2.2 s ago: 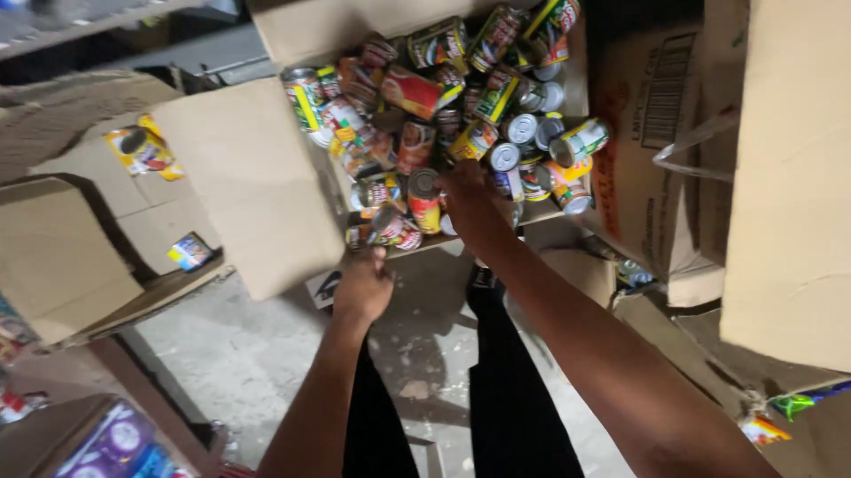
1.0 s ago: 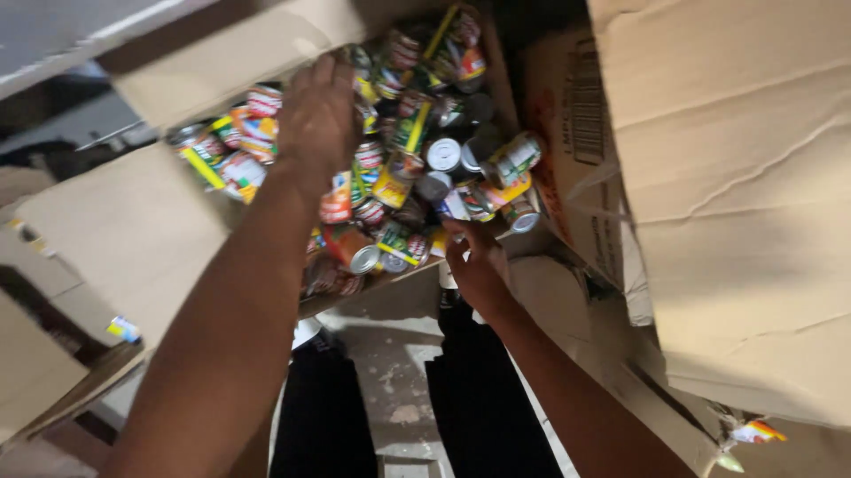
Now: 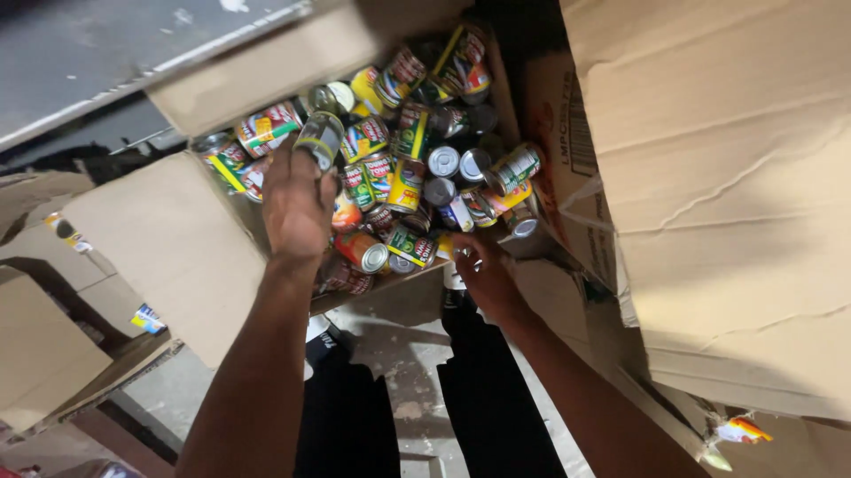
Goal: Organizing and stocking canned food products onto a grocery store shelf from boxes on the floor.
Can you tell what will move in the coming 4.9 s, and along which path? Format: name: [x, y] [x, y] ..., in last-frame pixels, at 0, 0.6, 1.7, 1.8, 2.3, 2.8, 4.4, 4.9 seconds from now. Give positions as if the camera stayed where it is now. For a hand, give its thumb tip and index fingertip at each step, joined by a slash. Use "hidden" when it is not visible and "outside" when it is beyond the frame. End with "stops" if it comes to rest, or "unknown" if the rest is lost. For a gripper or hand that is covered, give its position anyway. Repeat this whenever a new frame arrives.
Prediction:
black Family's sardine can: [319, 138] [322, 245] [282, 368] [282, 371] [278, 375] [270, 398] hidden hidden
left hand: [329, 177]/[312, 148] [312, 277]/[292, 283] [256, 383]/[251, 365] [259, 388]/[251, 370] [257, 401]/[246, 380] [251, 428]/[239, 407] unknown
right hand: [457, 255]/[456, 238] [404, 258]/[402, 241] [308, 272]/[293, 251] [302, 288]/[285, 270] [305, 300]/[301, 280] [313, 309]/[307, 279] unknown

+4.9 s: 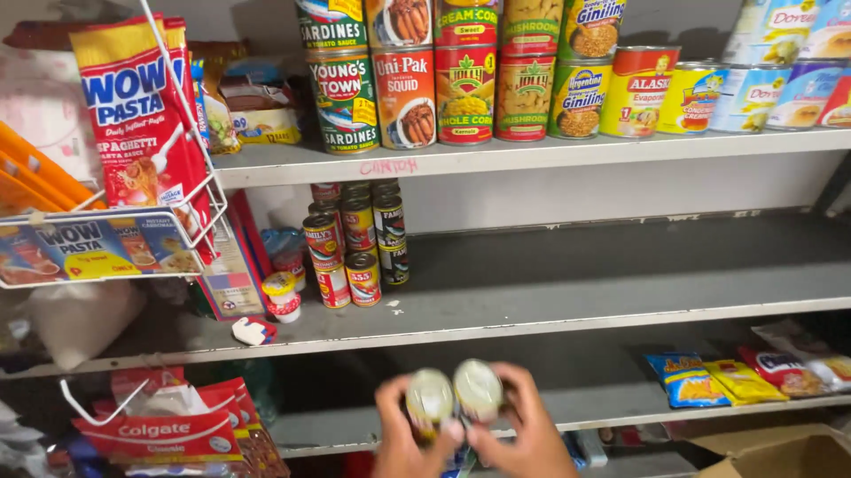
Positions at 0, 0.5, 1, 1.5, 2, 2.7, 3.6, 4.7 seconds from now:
black Family's sardine can: [429, 404] [368, 301] [367, 299] [368, 295] [368, 266] [385, 226] stops
black Family's sardine can: [477, 392] [412, 266] [403, 263] [400, 260] [410, 275] [411, 274] [400, 278] [404, 276]
left hand: [455, 424]/[412, 382] [388, 314]/[357, 282] [386, 311]/[357, 283] [387, 307]/[359, 278] [390, 275]/[352, 245] [405, 240]/[370, 212] [404, 245]/[371, 216] [390, 263]/[372, 237]
right hand: [475, 433]/[493, 374] [398, 285]/[423, 260] [395, 284]/[414, 263] [394, 286]/[411, 257] [391, 292]/[414, 260] [396, 293]/[409, 272] [392, 294]/[406, 270] [384, 281]/[406, 228]

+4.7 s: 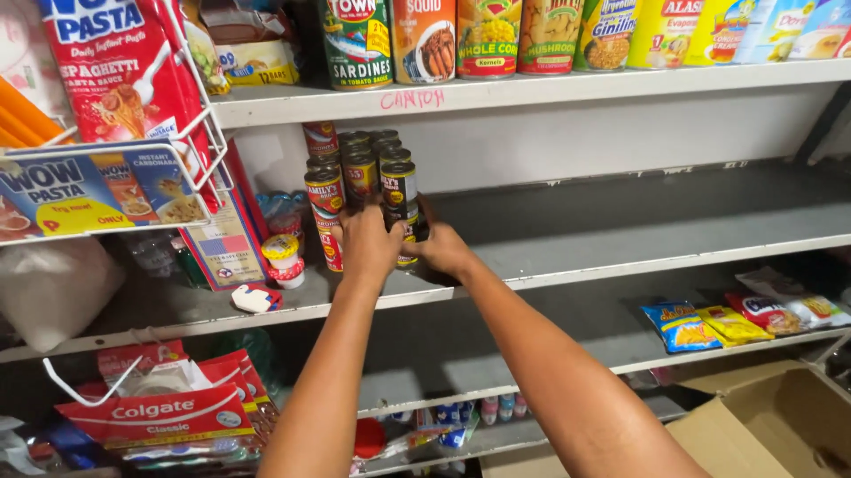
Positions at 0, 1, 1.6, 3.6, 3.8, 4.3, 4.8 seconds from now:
black Family's sardine can: [407, 243] [407, 245] [405, 245] [372, 269] hidden hidden hidden
right hand: [395, 245]/[414, 189] [396, 247]/[420, 195] [396, 249]/[417, 195] outside outside outside outside

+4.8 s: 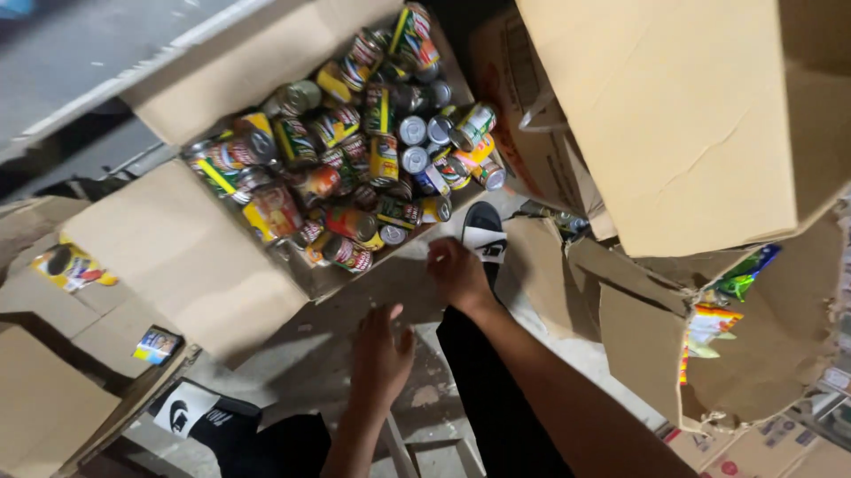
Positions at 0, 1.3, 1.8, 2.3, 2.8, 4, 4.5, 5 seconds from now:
black Family's sardine can: hidden [406, 189] [394, 215] [342, 268] [386, 325] outside hidden hidden
black Family's sardine can: hidden [452, 171] [451, 172] [468, 183] [447, 265] outside hidden hidden
left hand: [409, 329]/[396, 306] [407, 190]/[383, 190] [395, 238]/[360, 218] [352, 291]/[336, 287] [393, 354]/[375, 311] outside unknown
right hand: [432, 257]/[433, 246] [447, 189]/[450, 185] [457, 179]/[455, 183] [469, 192]/[476, 197] [469, 288]/[454, 273] outside unknown

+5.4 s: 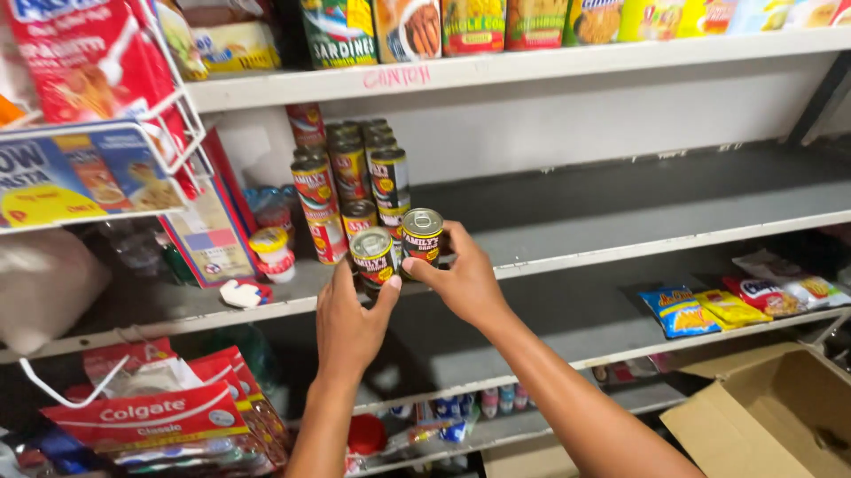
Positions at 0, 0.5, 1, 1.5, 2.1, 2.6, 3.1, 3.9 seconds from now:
black Family's sardine can: [374, 258] [365, 259] [369, 263] [383, 195] [391, 194] [391, 193] [391, 193] hidden
black Family's sardine can: [422, 236] [401, 234] [399, 235] [401, 250] [404, 252] [398, 244] [399, 247] [407, 255]
left hand: [398, 282]/[364, 256] [386, 280]/[354, 264] [388, 284]/[353, 255] [405, 219]/[372, 194] [414, 216]/[382, 207] [414, 259]/[374, 253] [408, 276]/[381, 271] [414, 293]/[385, 285]
right hand: [409, 262]/[428, 228] [393, 257]/[414, 234] [395, 260]/[408, 232] [405, 279]/[418, 238] [408, 266]/[413, 232] [413, 263]/[418, 245] [413, 272]/[416, 255] outside/[583, 459]

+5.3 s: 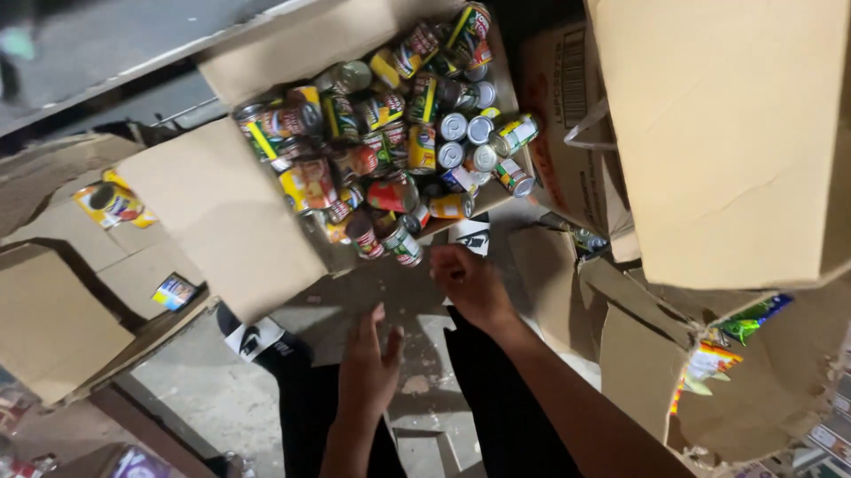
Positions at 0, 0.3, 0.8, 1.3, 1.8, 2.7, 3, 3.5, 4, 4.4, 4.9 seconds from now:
green Young's Town sardine can: [382, 110] [382, 110] [394, 100] [383, 161] [407, 219] [445, 206] [446, 215] [408, 288] [349, 421] outside hidden
green Young's Town sardine can: [339, 117] [339, 117] [339, 117] [339, 117] [339, 117] [348, 120] [338, 164] [365, 312] [303, 407] [236, 474] hidden
left hand: [397, 329]/[377, 303] [396, 185]/[387, 158] [386, 110]/[378, 85] [379, 181]/[366, 151] [414, 248]/[387, 217] [351, 141]/[324, 129] [354, 190]/[323, 163] [376, 338]/[364, 294] [316, 428]/[297, 371] outside/[205, 432] unknown
right hand: [436, 272]/[434, 259] [458, 223]/[461, 209] [464, 217]/[466, 203] [457, 214]/[459, 202] [400, 248]/[409, 206] [436, 230]/[447, 195] [435, 240]/[448, 202] [406, 313]/[417, 265] [337, 462]/[365, 366] outside unknown

